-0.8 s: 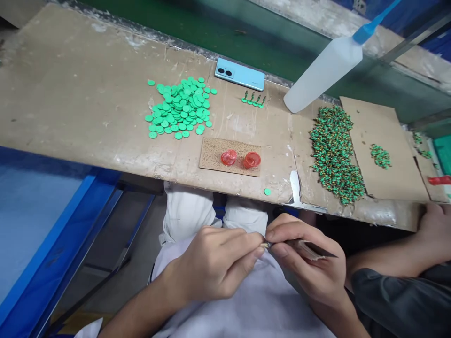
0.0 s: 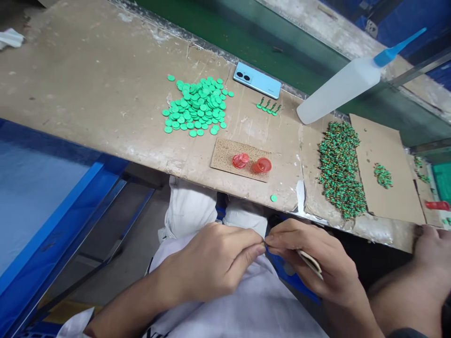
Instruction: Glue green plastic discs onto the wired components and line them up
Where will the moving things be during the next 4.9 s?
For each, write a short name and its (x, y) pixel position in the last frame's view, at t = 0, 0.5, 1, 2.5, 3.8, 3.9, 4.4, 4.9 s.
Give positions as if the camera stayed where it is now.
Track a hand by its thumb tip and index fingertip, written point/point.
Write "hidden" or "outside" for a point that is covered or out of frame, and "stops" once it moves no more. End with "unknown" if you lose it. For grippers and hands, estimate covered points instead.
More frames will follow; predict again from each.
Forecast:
thin wooden applicator stick: (262, 243) (264, 242) (269, 248) (294, 261) hidden hidden hidden (305, 233)
blade with white taped handle: (304, 258) (299, 242) (307, 247) hidden hidden hidden hidden (349, 254)
left hand: (259, 247)/(254, 265) (267, 251)/(270, 255) (267, 250)/(269, 271) (270, 257)/(287, 255) unknown
right hand: (279, 245)/(267, 248) (271, 247)/(270, 239) (276, 254)/(274, 250) unknown

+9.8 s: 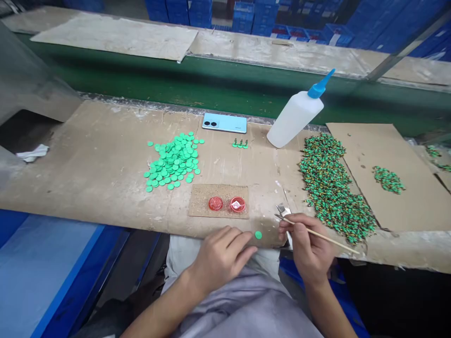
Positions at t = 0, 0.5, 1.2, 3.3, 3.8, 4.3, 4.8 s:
thin wooden applicator stick: (317, 234) (296, 192) (268, 196) (304, 241) (297, 239) (291, 239) (317, 240)
left hand: (250, 244)/(251, 237) (260, 237)/(261, 233) (256, 238)/(253, 235) stops
right hand: (297, 221)/(291, 218) (281, 188)/(275, 194) (250, 197)/(248, 202) (282, 234)/(279, 239) (274, 233)/(271, 235) (269, 233)/(266, 239) (289, 231)/(281, 233)

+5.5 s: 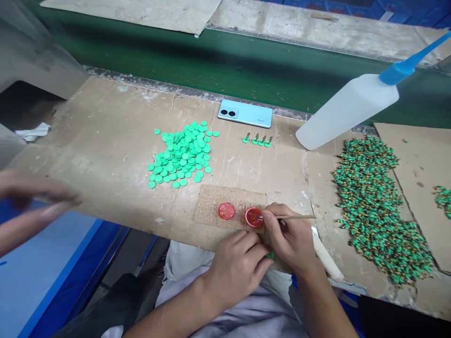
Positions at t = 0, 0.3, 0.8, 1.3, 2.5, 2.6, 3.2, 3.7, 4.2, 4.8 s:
thin wooden applicator stick: (288, 217) (286, 216) (306, 222) (332, 276) (320, 294) (320, 287) (335, 285) outside (410, 271) outside
green plastic disc: (271, 254) (271, 255) (270, 254) (270, 253) (270, 252) (270, 252) (267, 251) (267, 247) (266, 245) (269, 248)
left hand: (273, 256)/(269, 259) (272, 257)/(269, 258) (272, 258)/(270, 257) (273, 258)/(272, 254) (270, 255)/(271, 256) (270, 254)/(271, 256) (270, 255)/(271, 256) (271, 259)/(271, 254) (268, 256)/(270, 254) (273, 261)/(281, 260)
right hand: (266, 213)/(260, 219) (265, 213)/(259, 219) (285, 216)/(279, 223) (303, 262)/(298, 267) (289, 267)/(283, 275) (289, 267)/(284, 274) (314, 274)/(303, 277) (426, 260)/(413, 241) (387, 255)/(382, 249) (405, 261)/(418, 264)

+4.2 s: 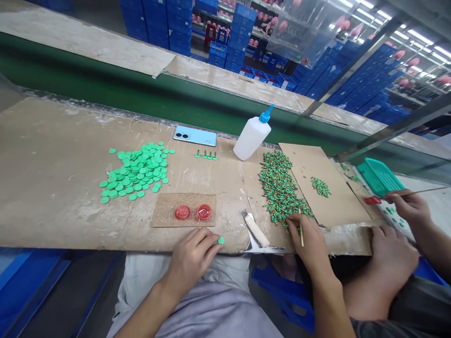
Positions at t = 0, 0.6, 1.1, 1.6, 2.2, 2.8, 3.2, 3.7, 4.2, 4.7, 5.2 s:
thin wooden applicator stick: (301, 228) (318, 234) (250, 265) (263, 254) (268, 241) (268, 240) (268, 241) (267, 241) (255, 242) (249, 239) (248, 243)
small green and black component: hidden (289, 221) (223, 249) (215, 242) (222, 239) hidden hidden hidden hidden (230, 235) (230, 236)
left hand: (218, 243)/(220, 241) (220, 243)/(225, 240) (220, 252)/(224, 240) (219, 248)/(221, 241) (220, 240)/(225, 236) (221, 242)/(229, 237) (221, 244)/(230, 239) (221, 244)/(233, 240) (221, 242)/(232, 238) stops
right hand: (289, 221)/(290, 220) (289, 219)/(298, 220) (239, 259)/(231, 249) (264, 245)/(264, 235) (258, 240)/(254, 240) (257, 240)/(254, 240) (257, 240)/(254, 242) (257, 239)/(251, 242) (244, 239)/(241, 246) (238, 237)/(235, 244) (235, 240)/(231, 246)

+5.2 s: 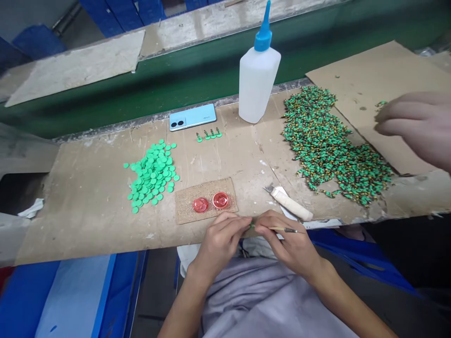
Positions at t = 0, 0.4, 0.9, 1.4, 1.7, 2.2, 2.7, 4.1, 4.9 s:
thin wooden applicator stick: (276, 228) (271, 229) (265, 235) (265, 236) (273, 221) (270, 222) (268, 235) (270, 225) (275, 219)
right hand: (259, 227)/(255, 234) (255, 227)/(253, 237) (252, 228)/(256, 241) (251, 229)/(256, 242) (260, 222)/(262, 237) (259, 225)/(259, 238) (251, 230)/(256, 243) (257, 228)/(257, 238) (263, 220)/(265, 237)

